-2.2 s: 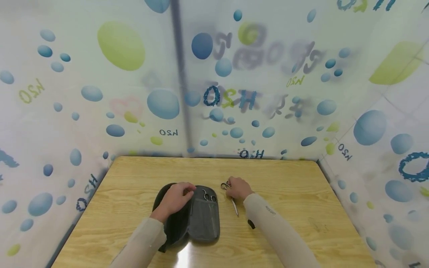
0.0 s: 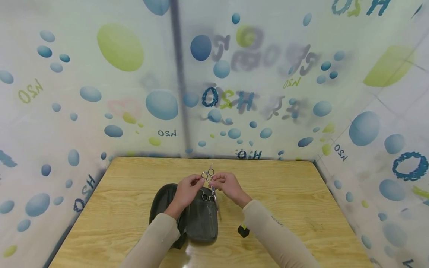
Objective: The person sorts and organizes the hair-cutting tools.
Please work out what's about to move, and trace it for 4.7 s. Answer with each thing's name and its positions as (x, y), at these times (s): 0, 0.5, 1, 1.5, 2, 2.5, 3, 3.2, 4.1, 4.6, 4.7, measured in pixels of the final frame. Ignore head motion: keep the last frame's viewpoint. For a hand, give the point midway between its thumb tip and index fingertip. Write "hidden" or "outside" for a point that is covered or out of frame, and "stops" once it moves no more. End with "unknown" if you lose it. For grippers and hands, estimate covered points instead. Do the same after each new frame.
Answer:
silver hair-cutting scissors: (214, 191) (208, 192) (205, 192) (205, 193) (197, 181) (192, 176) (189, 176) stops
left hand: (201, 179) (201, 181) (202, 183) (203, 185) (192, 174) (186, 169) (184, 170) stops
right hand: (207, 182) (205, 184) (205, 184) (204, 184) (204, 194) (196, 202) (199, 200) (201, 196) (208, 189) (208, 184) (208, 184)

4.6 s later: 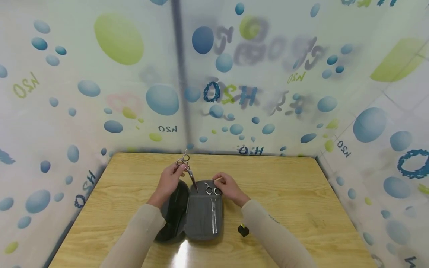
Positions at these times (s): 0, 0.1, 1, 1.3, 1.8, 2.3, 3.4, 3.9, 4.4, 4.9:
grey zippered tool case: (189, 211) (189, 212) (190, 210) (192, 210) (192, 210) (192, 210) (194, 209) (199, 204) stops
silver hair-cutting scissors: (190, 172) (190, 172) (194, 172) (197, 173) (200, 179) (201, 188) (205, 189) (210, 188) (210, 192) (212, 197)
left hand: (183, 165) (183, 166) (185, 164) (188, 163) (193, 169) (195, 177) (197, 176) (201, 174) (203, 180) (205, 184)
right hand: (210, 181) (210, 181) (210, 181) (212, 183) (211, 182) (211, 182) (217, 185) (220, 178) stops

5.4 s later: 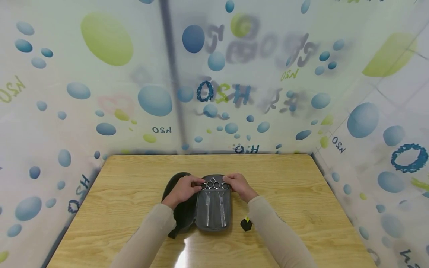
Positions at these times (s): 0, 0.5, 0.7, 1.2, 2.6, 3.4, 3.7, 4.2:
grey zippered tool case: (197, 203) (197, 203) (196, 203) (194, 204) (202, 200) (214, 197) stops
left hand: (199, 185) (199, 185) (198, 186) (180, 176) (172, 190) (193, 189) (194, 190) (193, 193)
right hand: (219, 178) (219, 180) (219, 180) (218, 184) (224, 178) (219, 168) (206, 175) (198, 188)

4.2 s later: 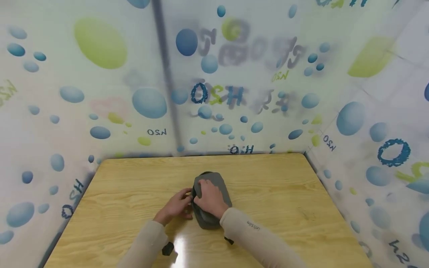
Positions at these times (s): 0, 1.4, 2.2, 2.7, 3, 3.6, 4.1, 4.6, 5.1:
left hand: (189, 194) (203, 197) (213, 204) (214, 205) (214, 203) (213, 200) (212, 198) (215, 202) (216, 198)
right hand: (194, 189) (222, 204) (228, 213) (230, 212) (230, 211) (230, 211) (231, 206) (231, 198) (232, 200)

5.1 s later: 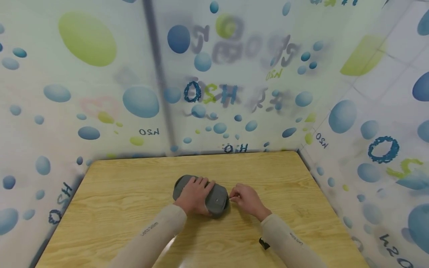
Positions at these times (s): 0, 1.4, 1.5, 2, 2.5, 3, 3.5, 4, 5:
left hand: (211, 198) (194, 193) (194, 193) (194, 193) (195, 193) (197, 191) (197, 191) (199, 191) (189, 192)
right hand: (227, 199) (227, 196) (227, 197) (226, 201) (222, 204) (218, 203) (208, 205) (210, 203) (220, 183)

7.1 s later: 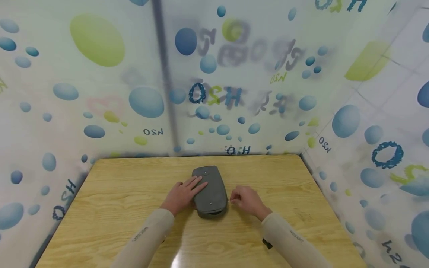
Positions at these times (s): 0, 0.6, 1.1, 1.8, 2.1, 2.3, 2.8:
right hand: (227, 202) (232, 201) (232, 202) (230, 209) (228, 210) (227, 211) (215, 214)

